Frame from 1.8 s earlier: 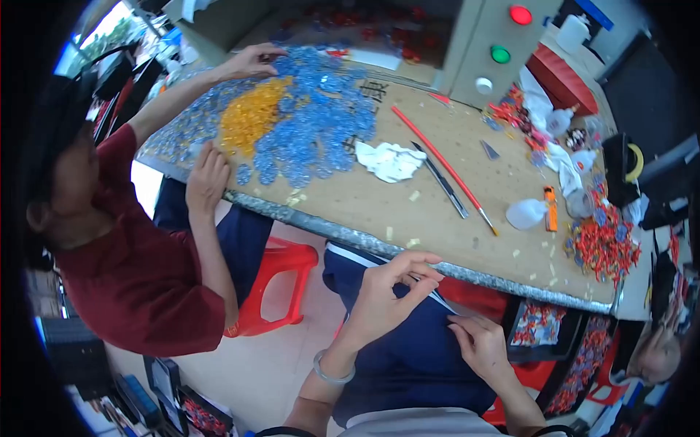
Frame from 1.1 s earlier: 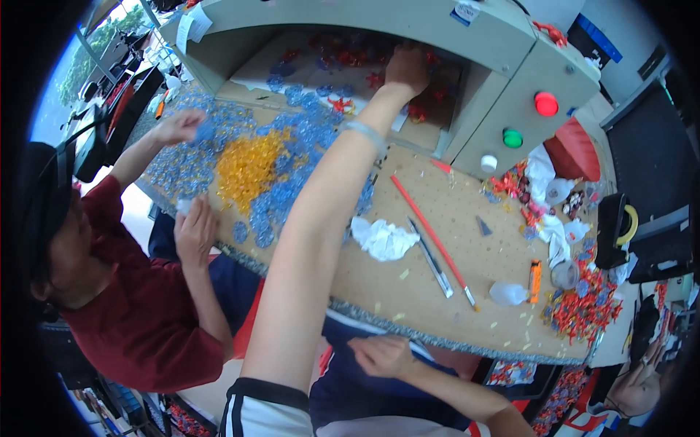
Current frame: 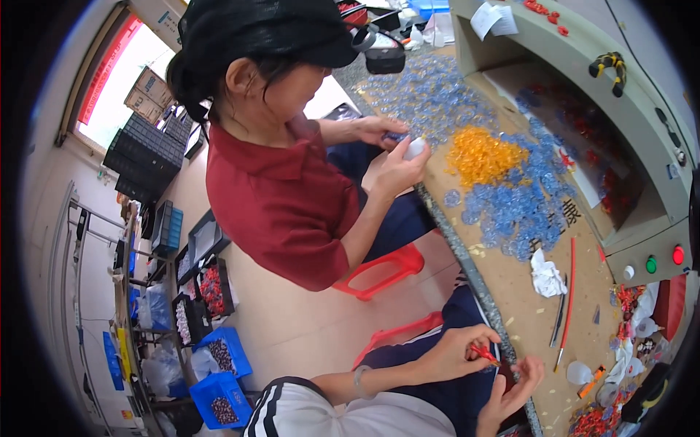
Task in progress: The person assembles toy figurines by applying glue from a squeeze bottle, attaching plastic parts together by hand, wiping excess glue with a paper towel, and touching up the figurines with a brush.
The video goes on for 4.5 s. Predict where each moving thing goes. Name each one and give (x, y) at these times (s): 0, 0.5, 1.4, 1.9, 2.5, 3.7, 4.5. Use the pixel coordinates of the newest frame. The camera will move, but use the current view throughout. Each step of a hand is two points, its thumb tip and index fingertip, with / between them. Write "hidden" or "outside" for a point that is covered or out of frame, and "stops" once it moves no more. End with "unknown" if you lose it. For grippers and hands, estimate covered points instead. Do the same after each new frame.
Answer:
red toy figurine with yellow and blue base: (482, 353) (511, 350) (508, 358) (502, 370) (506, 372) (537, 350) (534, 352)
white squeeze glue bottle with yellow nozzle: (579, 374) (579, 374) (579, 374) (579, 374) (579, 374) (544, 390) (535, 394)
left hand: (488, 360)/(497, 341) (512, 362)/(518, 333) (502, 364)/(511, 358) (495, 374)/(505, 343) (498, 379)/(512, 354) (528, 358)/(542, 338) (526, 358)/(539, 337)
right hand: (503, 377)/(525, 360) (526, 353)/(526, 350) (523, 366)/(524, 359) (517, 361)/(508, 366) (520, 357)/(507, 364) (531, 392)/(553, 380) (521, 393)/(546, 386)

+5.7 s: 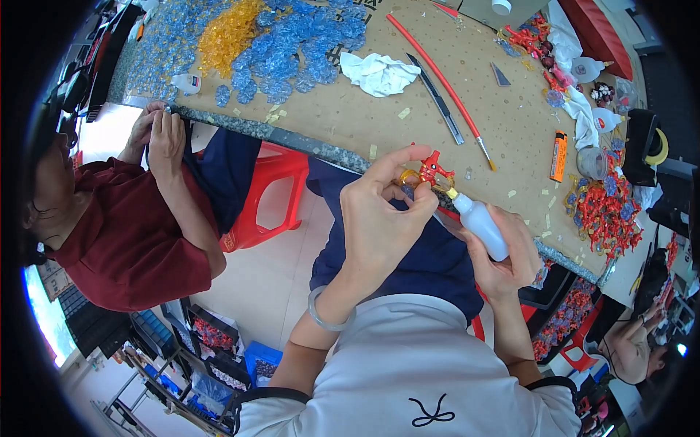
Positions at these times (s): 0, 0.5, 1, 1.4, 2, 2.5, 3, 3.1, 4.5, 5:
red toy figurine with yellow and blue base: hidden (428, 174) (428, 172) (427, 169) (425, 173) (446, 205) stops
white squeeze glue bottle with yellow nozzle: (481, 226) (482, 227) (496, 227) (506, 227) (534, 152) stops

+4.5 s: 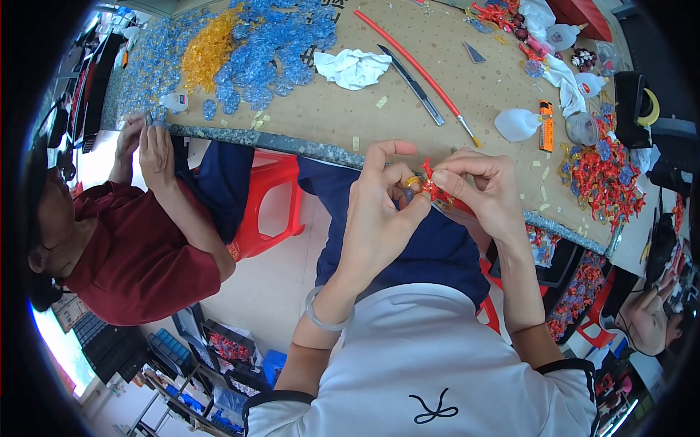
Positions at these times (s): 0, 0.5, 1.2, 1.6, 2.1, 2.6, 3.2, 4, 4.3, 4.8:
red toy figurine with yellow and blue base: (428, 188) (429, 186) (431, 182) (430, 172) (428, 170) (437, 187) (430, 181) (426, 177) (427, 175) (417, 172)
left hand: (427, 195)/(411, 154) (428, 194)/(411, 153) (423, 194)/(413, 151) (426, 188)/(396, 142) (417, 187)/(384, 141) (425, 205)/(425, 162) (432, 206)/(408, 153) (427, 189)/(428, 171) (424, 189)/(424, 171) (416, 187)/(406, 175)
right hand: (435, 178)/(431, 174) (436, 178)/(432, 173) (438, 176)/(432, 166) (444, 161)/(439, 163) (445, 158)/(436, 153) (449, 173)/(432, 161) (449, 171)/(439, 158) (443, 162)/(431, 154) (443, 154)/(431, 148) (438, 155)/(428, 144)

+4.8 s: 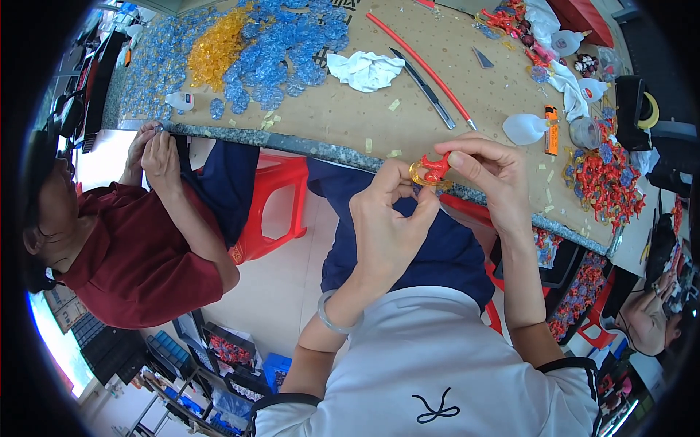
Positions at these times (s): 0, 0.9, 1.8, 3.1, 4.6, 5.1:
red toy figurine with yellow and blue base: (431, 175) (433, 172) (419, 166) stops
white squeeze glue bottle with yellow nozzle: (525, 129) (525, 129) (490, 202) (480, 208) (483, 209) (529, 131)
left hand: (429, 189)/(419, 177) (428, 186)/(422, 155) (416, 182)/(407, 146) (413, 182)/(405, 145) (412, 182)/(404, 146) (419, 180)/(413, 144)
right hand: (452, 158)/(442, 147) (524, 164)/(566, 155) (472, 214)/(496, 181) (467, 214)/(488, 187) (470, 216)/(493, 187) (519, 134)/(534, 118)

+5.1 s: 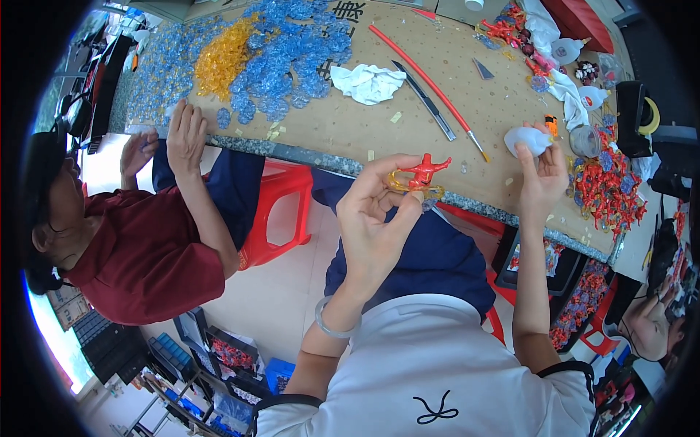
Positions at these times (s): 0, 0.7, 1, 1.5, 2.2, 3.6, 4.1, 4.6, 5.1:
red toy figurine with yellow and blue base: (421, 179) (434, 193) (430, 192) (416, 191) (427, 201) (432, 196) (431, 196) (431, 193) (425, 193)
left hand: (418, 192)/(412, 157) (425, 206)/(427, 178) (421, 208)/(421, 178) (398, 202)/(407, 166) (404, 210)/(422, 174) (423, 212)/(422, 175) (424, 212)/(423, 176) (424, 210)/(421, 174) (414, 205)/(414, 169)
right hand: (518, 145)/(533, 129) (468, 182)/(460, 165) (466, 176)/(456, 161) (467, 173)/(458, 159) (449, 192)/(444, 181) (454, 211)/(462, 184) (451, 210)/(459, 184) (449, 206)/(458, 182) (445, 193)/(442, 176)

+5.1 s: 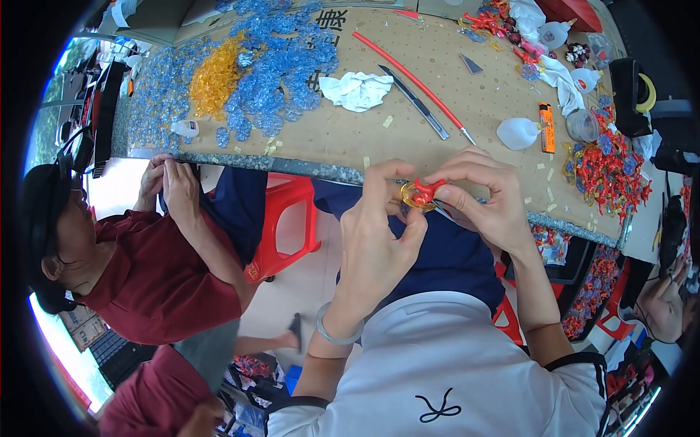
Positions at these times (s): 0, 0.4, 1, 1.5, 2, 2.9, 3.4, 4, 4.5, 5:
left hand: (411, 207)/(408, 172) (421, 203)/(409, 189) (424, 206)/(419, 200) (425, 205)/(420, 203) (423, 203)/(420, 203) (398, 194)/(418, 196) (410, 195)/(414, 177) (417, 198)/(417, 195) (422, 198)/(419, 194) (422, 195)/(420, 184)

